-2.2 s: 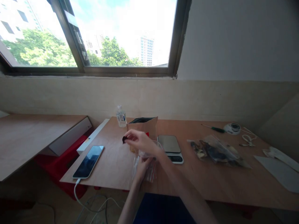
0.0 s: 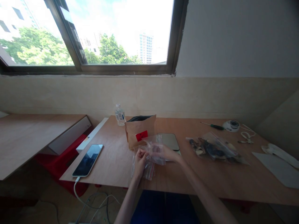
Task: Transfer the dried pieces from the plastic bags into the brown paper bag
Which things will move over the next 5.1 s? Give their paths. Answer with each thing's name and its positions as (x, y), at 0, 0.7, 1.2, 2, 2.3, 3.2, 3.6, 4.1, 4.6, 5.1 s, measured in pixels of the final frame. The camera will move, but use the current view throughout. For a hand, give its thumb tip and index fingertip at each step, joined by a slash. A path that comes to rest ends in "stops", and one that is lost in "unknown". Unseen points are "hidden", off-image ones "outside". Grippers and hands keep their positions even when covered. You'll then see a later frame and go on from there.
clear plastic zip bag: (154, 151) (153, 147) (154, 147) (154, 149) (160, 149) (158, 152) (148, 159) (147, 160) (145, 161) (143, 166)
clear plastic zip bag: (217, 147) (217, 147) (217, 147) (217, 147) (217, 147) (217, 147) (217, 147) (218, 145) (219, 146) (164, 156)
tan dried pieces: (152, 149) (162, 138) (145, 111) hidden hidden hidden hidden hidden hidden hidden
left hand: (149, 153)/(145, 156) (146, 151)/(145, 152) (147, 151)/(146, 151) (147, 152)/(146, 152) (155, 153)/(155, 152) (141, 147)/(143, 147) (140, 146)/(142, 150) (149, 156)/(147, 147) (151, 160)/(149, 151) (171, 157)/(174, 160)
right hand: (150, 155)/(149, 149) (164, 138)/(164, 135) (142, 112)/(143, 109) (156, 123)/(152, 118) (163, 142)/(164, 140) unknown

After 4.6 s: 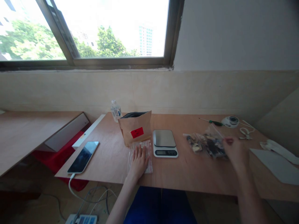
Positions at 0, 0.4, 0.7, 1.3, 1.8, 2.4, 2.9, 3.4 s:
clear plastic zip bag: (141, 157) (135, 164) stops
clear plastic zip bag: (216, 142) (154, 154) (148, 158) (148, 163) (146, 161) (149, 147) (138, 145) (136, 148)
left hand: (147, 157)/(145, 147) (164, 154)/(167, 158) (154, 154)/(157, 158) (151, 159)/(153, 169) (153, 155)/(154, 166) (145, 157)/(146, 149) (146, 149)/(145, 144) (144, 150)/(144, 142)
right hand: (223, 137)/(222, 140) (169, 153)/(166, 153) (158, 160)/(155, 158) (160, 153)/(160, 156) (155, 159)/(154, 161) (158, 126)/(160, 128) (148, 136)/(147, 136) unknown

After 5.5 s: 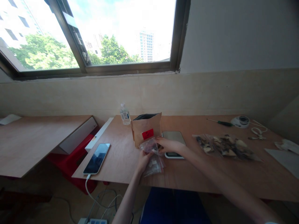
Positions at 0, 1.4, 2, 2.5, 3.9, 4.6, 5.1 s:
small dark dried piece: hidden hidden hidden hidden (157, 153) (161, 133) (148, 115)
left hand: (155, 151)/(154, 145) (154, 150)/(152, 147) (154, 150)/(152, 147) (152, 149)/(151, 145) (151, 148)/(149, 148) stops

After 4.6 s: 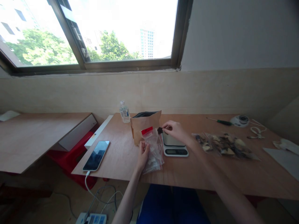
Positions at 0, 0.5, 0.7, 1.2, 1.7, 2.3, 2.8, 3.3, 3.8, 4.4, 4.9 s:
clear plastic zip bag: (153, 146) (153, 146) (154, 146) (154, 146) (154, 146) (165, 143) (161, 144) (155, 148) (154, 152) (151, 154) (151, 154)
clear plastic zip bag: (203, 142) (203, 142) (203, 142) (203, 142) (203, 142) (203, 142) (203, 142) (203, 142) (206, 142) (203, 148) (187, 150)
small dark dried piece: (160, 131) (148, 113) (146, 111) hidden hidden hidden hidden hidden hidden hidden hidden
left hand: (149, 145)/(147, 145) (149, 145)/(147, 146) (149, 145)/(147, 146) (149, 144)/(147, 146) (149, 145)/(149, 146) (156, 149)/(156, 146) (152, 137)/(152, 139) (145, 139)/(145, 140) (148, 145)/(142, 140) (168, 153)/(168, 146) (177, 151)/(175, 153)
right hand: (163, 129)/(161, 129) (148, 111)/(146, 112) (149, 108)/(147, 110) (145, 115)/(140, 115) (143, 116)/(137, 112) (169, 135)/(166, 138) (159, 147)/(160, 143) (157, 154)/(158, 149) (201, 148)/(201, 145) (212, 146)/(210, 144) (203, 150)/(199, 150)

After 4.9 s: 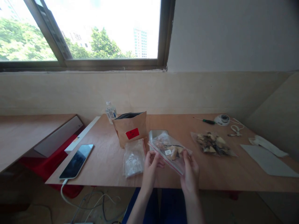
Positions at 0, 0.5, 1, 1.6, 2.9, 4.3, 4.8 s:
clear plastic zip bag: (169, 151) (154, 156) (150, 157) (149, 156) (138, 149) stops
dark and tan dried pieces: hidden hidden hidden hidden hidden (129, 108) (125, 118)
left hand: (159, 153)/(158, 155) (152, 152)/(153, 158) (150, 153)/(152, 161) (150, 153)/(152, 163) (142, 152)/(141, 150) (138, 152)/(138, 147) (138, 152)/(140, 149)
right hand: (184, 151)/(182, 150) (165, 154)/(164, 150) (155, 156)/(153, 160) (156, 155)/(153, 159) (147, 143)/(144, 138) (127, 113)/(126, 105) (127, 120)/(125, 118)

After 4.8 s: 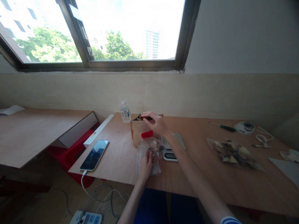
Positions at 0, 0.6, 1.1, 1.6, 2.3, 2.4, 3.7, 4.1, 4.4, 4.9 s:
pale dried slices: hidden hidden hidden (156, 150) (159, 147) (159, 147) (160, 144) (161, 124) (152, 108) (147, 115)
left hand: (152, 152)/(153, 150) (152, 152)/(153, 150) (151, 152)/(153, 149) (157, 157)/(151, 145) (152, 154)/(152, 147) (152, 154)/(152, 147) (150, 153)/(151, 149) stops
right hand: (145, 120)/(142, 118) (159, 141)/(152, 143) (160, 146)/(154, 148) (159, 151)/(151, 145) (160, 152)/(152, 141) (160, 151)/(152, 142) (161, 147)/(158, 144) (162, 129)/(160, 124) (152, 112)/(151, 109) (149, 119)/(143, 113)

